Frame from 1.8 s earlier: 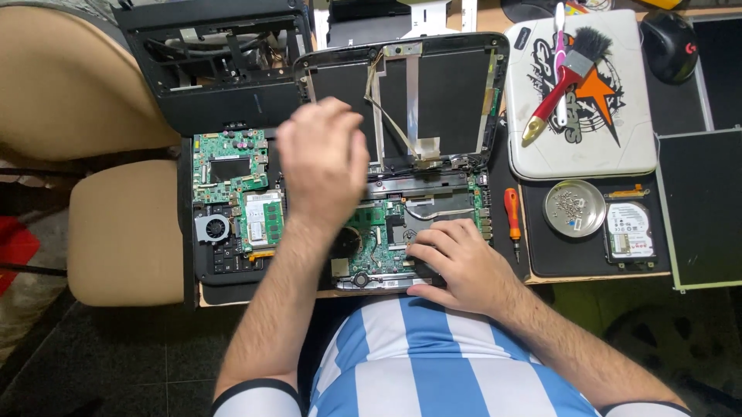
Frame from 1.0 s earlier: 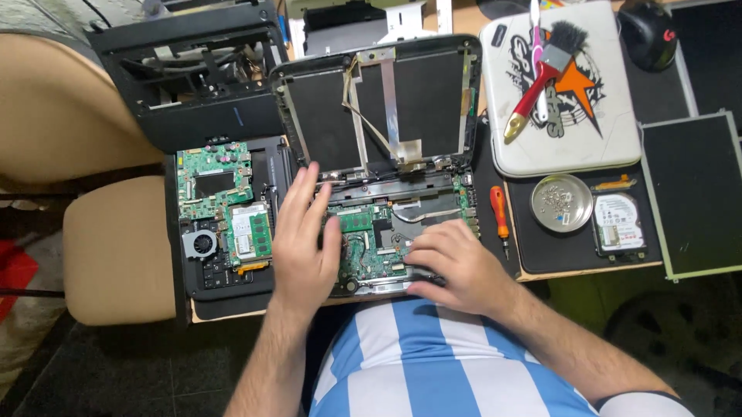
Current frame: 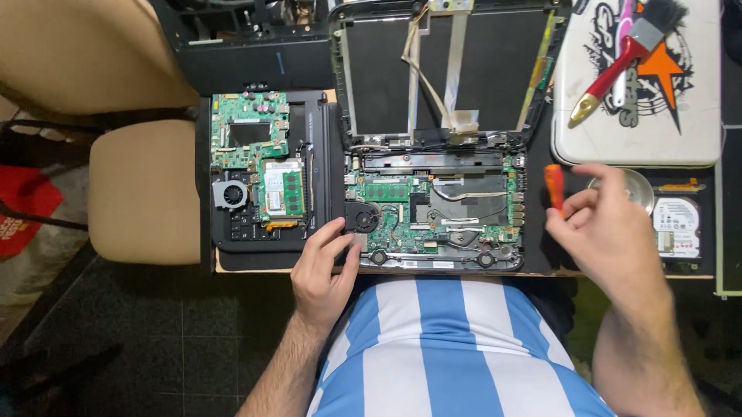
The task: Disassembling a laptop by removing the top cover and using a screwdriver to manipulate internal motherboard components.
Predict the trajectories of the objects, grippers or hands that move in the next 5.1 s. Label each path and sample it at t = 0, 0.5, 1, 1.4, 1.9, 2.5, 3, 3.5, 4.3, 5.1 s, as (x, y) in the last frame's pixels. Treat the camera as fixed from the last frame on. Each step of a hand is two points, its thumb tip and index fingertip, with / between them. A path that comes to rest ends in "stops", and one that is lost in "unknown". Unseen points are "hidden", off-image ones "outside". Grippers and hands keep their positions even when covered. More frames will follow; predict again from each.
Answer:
red and orange screwdriver: (556, 193) (532, 217) (496, 229) (448, 239) (443, 239) (438, 239) (437, 238) (434, 238) (471, 240) (392, 159)
left hand: (357, 244)/(349, 235) (364, 237)/(366, 231) (391, 228)/(408, 214) (392, 229)/(409, 216) (393, 230)/(394, 230) (395, 229)/(392, 233) (396, 230)/(393, 232) (396, 229)/(392, 231) (376, 215)/(379, 214) (372, 224)/(368, 212)
right hand: (552, 217)/(575, 174) (509, 224)/(526, 201) (479, 235)/(507, 212) (435, 242)/(448, 239) (435, 241)/(442, 243) (435, 242)/(441, 245) (436, 243)/(441, 246) (434, 243)/(440, 246) (448, 243)/(474, 222) (387, 174)/(378, 135)

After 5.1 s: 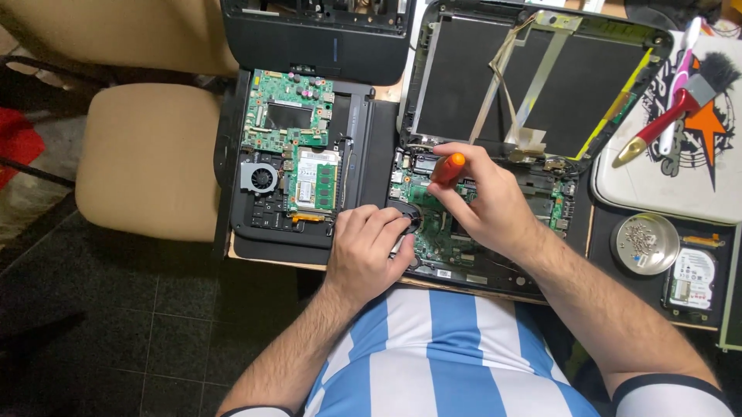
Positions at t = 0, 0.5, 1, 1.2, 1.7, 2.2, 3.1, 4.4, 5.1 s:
red and orange screwdriver: (445, 173) (464, 170) (496, 245) (493, 253) (488, 260) (485, 277) (487, 272) (483, 259) (484, 254)
left hand: (411, 234)/(408, 222) (399, 232)/(403, 231) (404, 238)/(411, 241) stops
right hand: (437, 186)/(437, 145) (451, 180)/(457, 156) (482, 253)/(493, 223) (481, 261)/(489, 233) (474, 265)/(478, 242) (470, 279)/(458, 258) (477, 282)/(480, 265) (490, 261)/(472, 261) (481, 262)/(470, 248)

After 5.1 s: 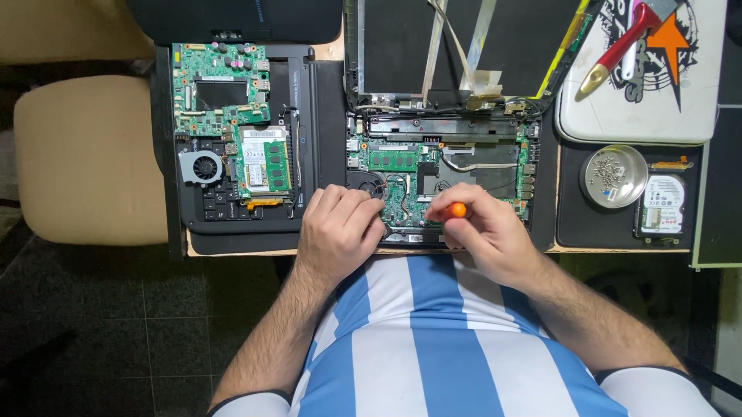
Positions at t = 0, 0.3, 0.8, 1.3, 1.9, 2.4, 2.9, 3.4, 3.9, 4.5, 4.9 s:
red and orange screwdriver: (452, 211) (469, 202) (463, 209) (459, 213) (457, 230) (452, 221) (456, 214) (460, 214) (456, 219) (456, 228) (458, 218)
right hand: (449, 220)/(437, 208) (477, 208)/(451, 190) (468, 215)/(445, 197) (465, 220)/(441, 202) (449, 239)/(442, 217) (438, 230)/(434, 212) (452, 221)/(440, 197) (455, 221)/(444, 197) (450, 228)/(439, 205) (448, 239)/(451, 219) (441, 228)/(445, 208)

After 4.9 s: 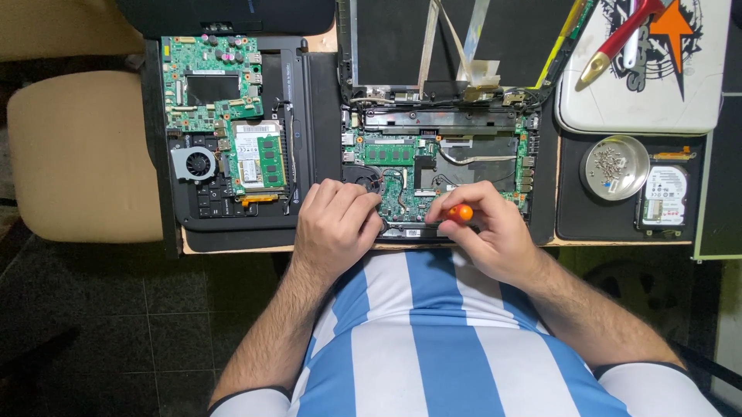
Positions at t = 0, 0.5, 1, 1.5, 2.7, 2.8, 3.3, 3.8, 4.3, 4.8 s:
red and orange screwdriver: (457, 213) (516, 200) (698, 161) (585, 183) (383, 216) (374, 217) (379, 214) (379, 220) (372, 213) (369, 209)
left hand: (370, 203)/(379, 200) (369, 203)/(379, 201) (373, 204)/(376, 200) (345, 217)/(348, 218) (376, 234)/(362, 229) (375, 233)/(361, 230) (375, 235)/(364, 223) stops
right hand: (439, 224)/(443, 203) (536, 207)/(528, 180) (662, 156)/(680, 160) (549, 179)/(565, 176) (374, 223)/(377, 206) (368, 229)/(367, 205) (378, 225)/(362, 196) (369, 244)/(363, 210) (377, 210)/(364, 216) (381, 198)/(351, 201)

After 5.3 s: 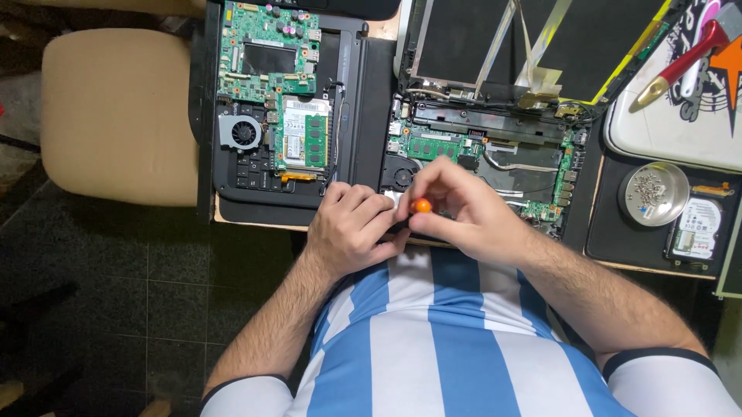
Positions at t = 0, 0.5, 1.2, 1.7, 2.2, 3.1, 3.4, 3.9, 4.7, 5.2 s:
red and orange screwdriver: (420, 206) (422, 189) (429, 192) (430, 196) (428, 200) (425, 204) (425, 210) (433, 199) (468, 196) (663, 206)
right hand: (406, 222)/(407, 197) (419, 196)/(400, 182) (428, 200)/(409, 183) (428, 205)/(409, 187) (428, 204)/(409, 189) (432, 204)/(413, 204) (419, 218)/(418, 200) (428, 206)/(421, 183) (479, 202)/(472, 180) (623, 201)/(640, 198)

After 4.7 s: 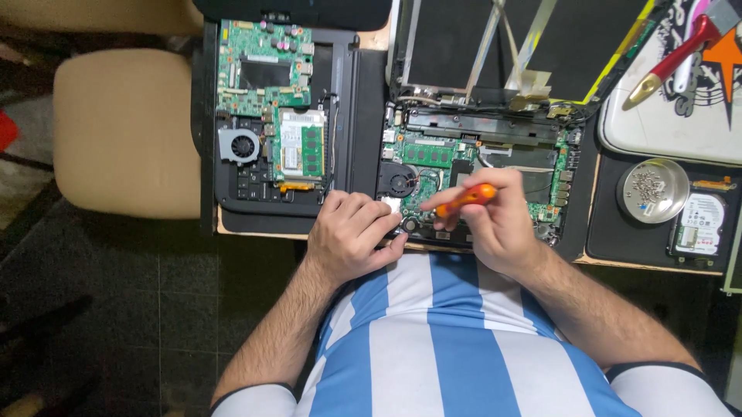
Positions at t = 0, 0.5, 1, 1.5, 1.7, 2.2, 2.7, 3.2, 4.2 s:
red and orange screwdriver: (461, 200) (660, 204) (733, 209) (597, 198) (520, 168) (483, 139) (601, 166) (632, 189) (592, 180)
left hand: (407, 230)/(399, 219) (409, 230)/(400, 222) (405, 222)/(401, 219) (384, 205)/(393, 204) (378, 207)/(394, 208) (381, 214)/(396, 212) (380, 214)/(390, 211) (376, 220)/(388, 215) (427, 205)/(422, 186)
right hand: (471, 206)/(464, 185) (620, 200)/(636, 196) (710, 196)/(715, 200) (564, 200)/(562, 193) (494, 184)/(516, 146) (458, 154)/(484, 106) (570, 171)/(609, 146) (618, 183)/(642, 170) (580, 175)/(596, 166)

